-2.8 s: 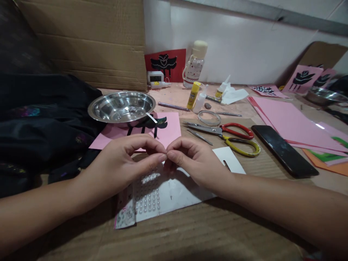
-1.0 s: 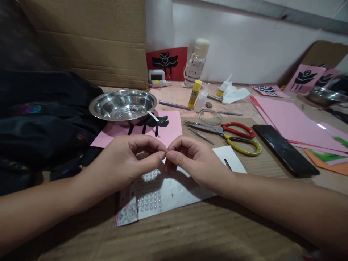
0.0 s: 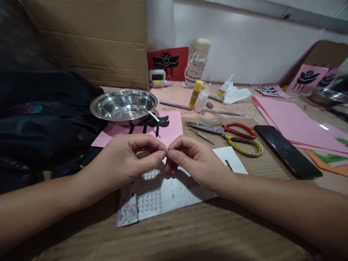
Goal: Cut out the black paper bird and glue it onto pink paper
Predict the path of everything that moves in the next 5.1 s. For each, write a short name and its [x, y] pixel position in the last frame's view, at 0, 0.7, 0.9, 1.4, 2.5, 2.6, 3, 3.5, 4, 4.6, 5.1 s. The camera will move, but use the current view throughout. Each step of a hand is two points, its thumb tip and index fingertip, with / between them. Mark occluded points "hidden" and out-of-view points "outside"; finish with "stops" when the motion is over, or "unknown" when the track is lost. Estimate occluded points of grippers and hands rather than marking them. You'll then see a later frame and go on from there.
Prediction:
left hand: [166, 154]/[170, 160] [168, 155]/[174, 155] [167, 153]/[171, 158] [164, 150]/[171, 159] [160, 151]/[166, 162] [161, 151]/[167, 161] [163, 150]/[171, 154] [166, 151]/[169, 158] [170, 155]/[172, 159] [163, 156]/[164, 163] [162, 156]/[164, 163]
right hand: [161, 153]/[169, 158] [162, 149]/[171, 153] [162, 150]/[170, 155] [162, 149]/[170, 155] [159, 159]/[168, 159] [159, 157]/[169, 157] [165, 151]/[173, 149] [166, 156]/[171, 152] [168, 152]/[173, 152] [165, 153]/[169, 153] [163, 157]/[166, 154]

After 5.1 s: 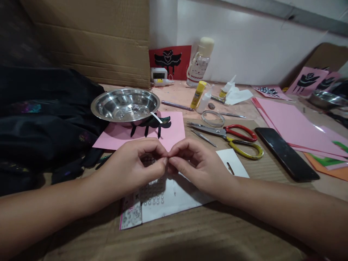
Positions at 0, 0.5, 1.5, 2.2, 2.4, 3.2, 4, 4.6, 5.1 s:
left hand: [165, 159]/[167, 167] [166, 154]/[171, 166] [168, 156]/[170, 166] [163, 144]/[156, 160] [169, 165]/[161, 160] [168, 170]/[160, 164] [167, 170]/[159, 165] [163, 163]/[158, 157] [132, 107]/[135, 108]
right hand: [167, 160]/[170, 158] [168, 155]/[172, 154] [169, 159]/[170, 152] [180, 164]/[178, 168] [183, 183]/[176, 182] [179, 191]/[181, 196] [186, 186]/[174, 189] [182, 183]/[176, 183] [181, 183]/[173, 183]

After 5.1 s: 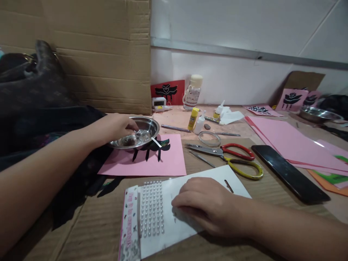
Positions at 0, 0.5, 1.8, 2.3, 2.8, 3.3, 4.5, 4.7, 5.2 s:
left hand: [135, 133]/[138, 133] [138, 136]/[137, 137] [136, 127]/[136, 126] [137, 127]/[137, 127] [140, 122]/[138, 124] [140, 118]/[137, 123] [142, 112]/[141, 115] [139, 108]/[139, 111] [143, 112]/[135, 117]
right hand: [180, 209]/[174, 210] [179, 207]/[173, 211] [178, 208]/[173, 212] [178, 208]/[174, 213] [178, 208]/[173, 212] [156, 139]/[156, 138] [144, 109]/[141, 112] [143, 107]/[139, 110] [138, 110]/[137, 115]

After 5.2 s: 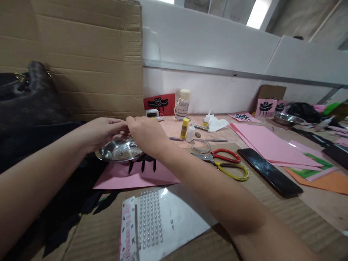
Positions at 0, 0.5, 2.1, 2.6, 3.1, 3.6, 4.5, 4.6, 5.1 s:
left hand: [138, 126]/[130, 130] [135, 124]/[130, 129] outside [171, 193]/[174, 199] [171, 195]/[177, 201] [174, 195]/[175, 207] [176, 194]/[174, 208] [175, 195]/[174, 207] [175, 198]/[175, 208]
right hand: [132, 124]/[131, 128] [135, 122]/[133, 125] [197, 181]/[193, 185] [186, 203]/[174, 191] [180, 201]/[174, 196] [174, 196]/[175, 196] stops

